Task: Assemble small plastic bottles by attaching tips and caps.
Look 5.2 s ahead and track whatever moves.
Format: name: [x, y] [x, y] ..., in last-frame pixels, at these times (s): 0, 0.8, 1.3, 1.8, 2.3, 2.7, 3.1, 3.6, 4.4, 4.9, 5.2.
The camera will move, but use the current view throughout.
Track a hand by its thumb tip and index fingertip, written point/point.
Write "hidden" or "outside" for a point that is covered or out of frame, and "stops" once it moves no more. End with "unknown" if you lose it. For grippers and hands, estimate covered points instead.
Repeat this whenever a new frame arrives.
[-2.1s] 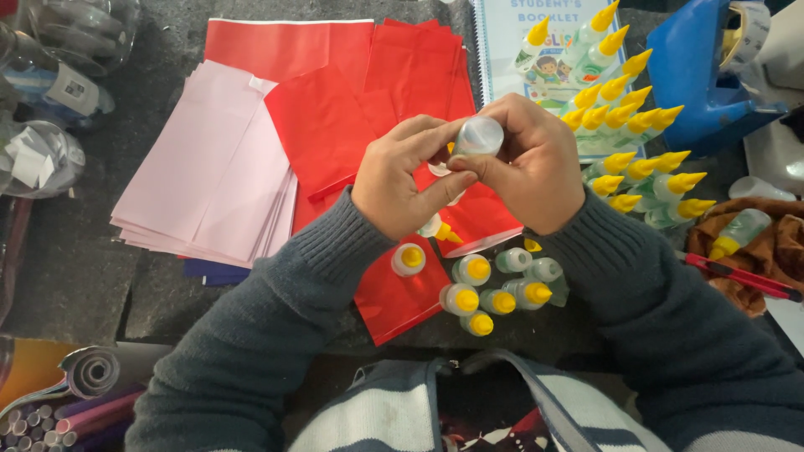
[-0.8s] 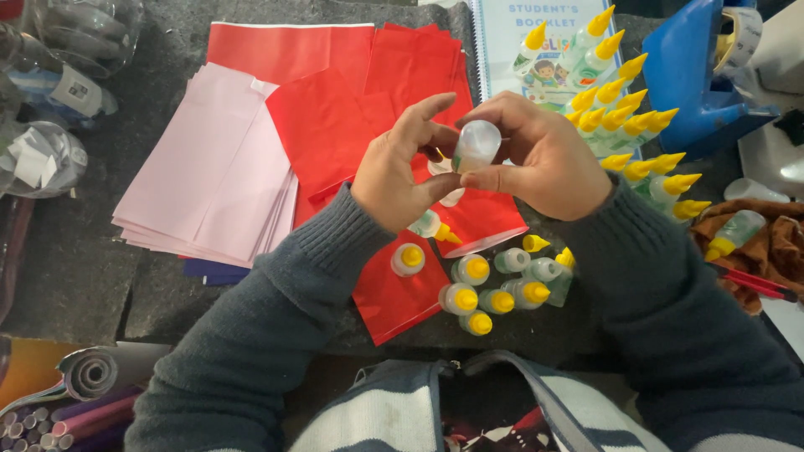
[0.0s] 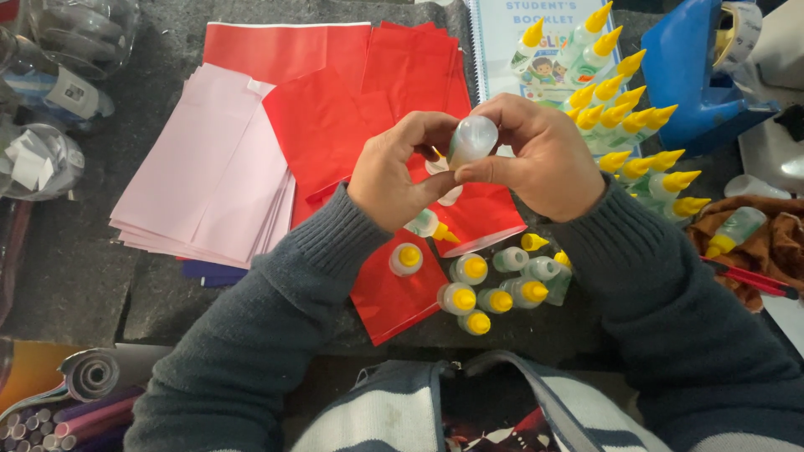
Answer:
left hand: [460, 179]/[455, 124] [465, 181]/[464, 123] [463, 178]/[458, 135] [464, 181]/[459, 139] [458, 182]/[456, 140] stops

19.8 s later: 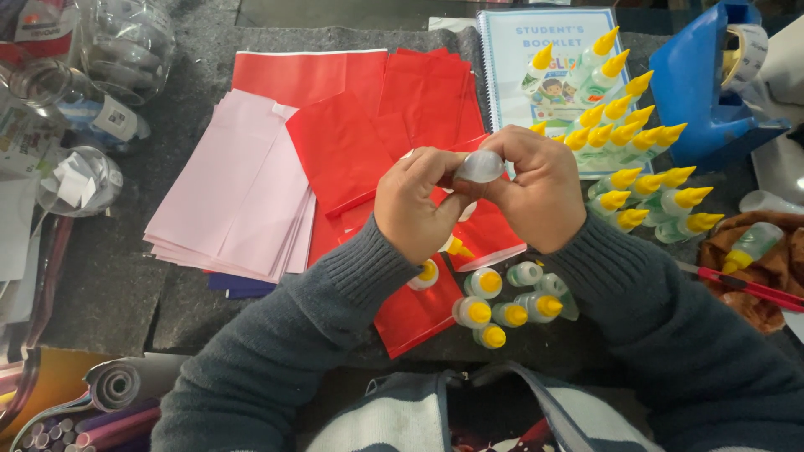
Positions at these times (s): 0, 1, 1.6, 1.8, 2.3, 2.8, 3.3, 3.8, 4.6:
left hand: [465, 198]/[467, 164] [467, 201]/[470, 158] [470, 200]/[470, 153] [468, 198]/[469, 151] [471, 209]/[456, 191] [467, 202]/[468, 192] [470, 206]/[466, 193] [472, 201]/[465, 192] [475, 198]/[465, 170]

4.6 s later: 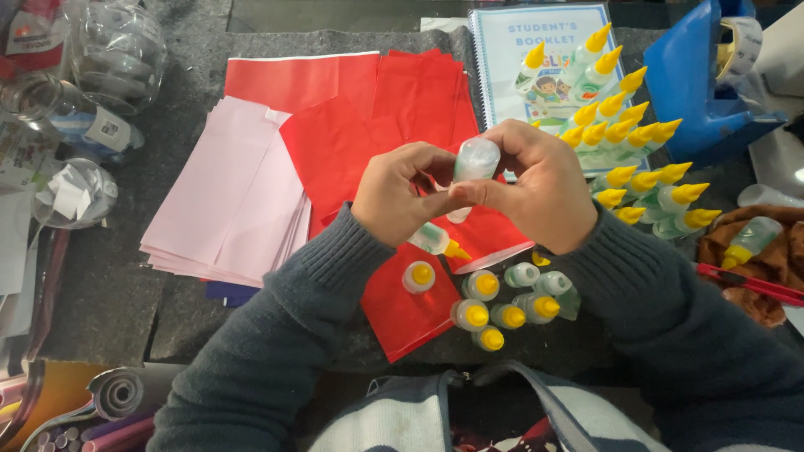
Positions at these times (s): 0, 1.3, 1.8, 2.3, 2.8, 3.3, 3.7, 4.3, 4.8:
right hand: [456, 195]/[471, 164] [500, 176]/[476, 142] [479, 199]/[471, 156] [499, 164]/[481, 134] [471, 201]/[470, 159] [466, 191]/[473, 165] [472, 196]/[474, 160] [463, 192]/[475, 164] [463, 186]/[474, 167]

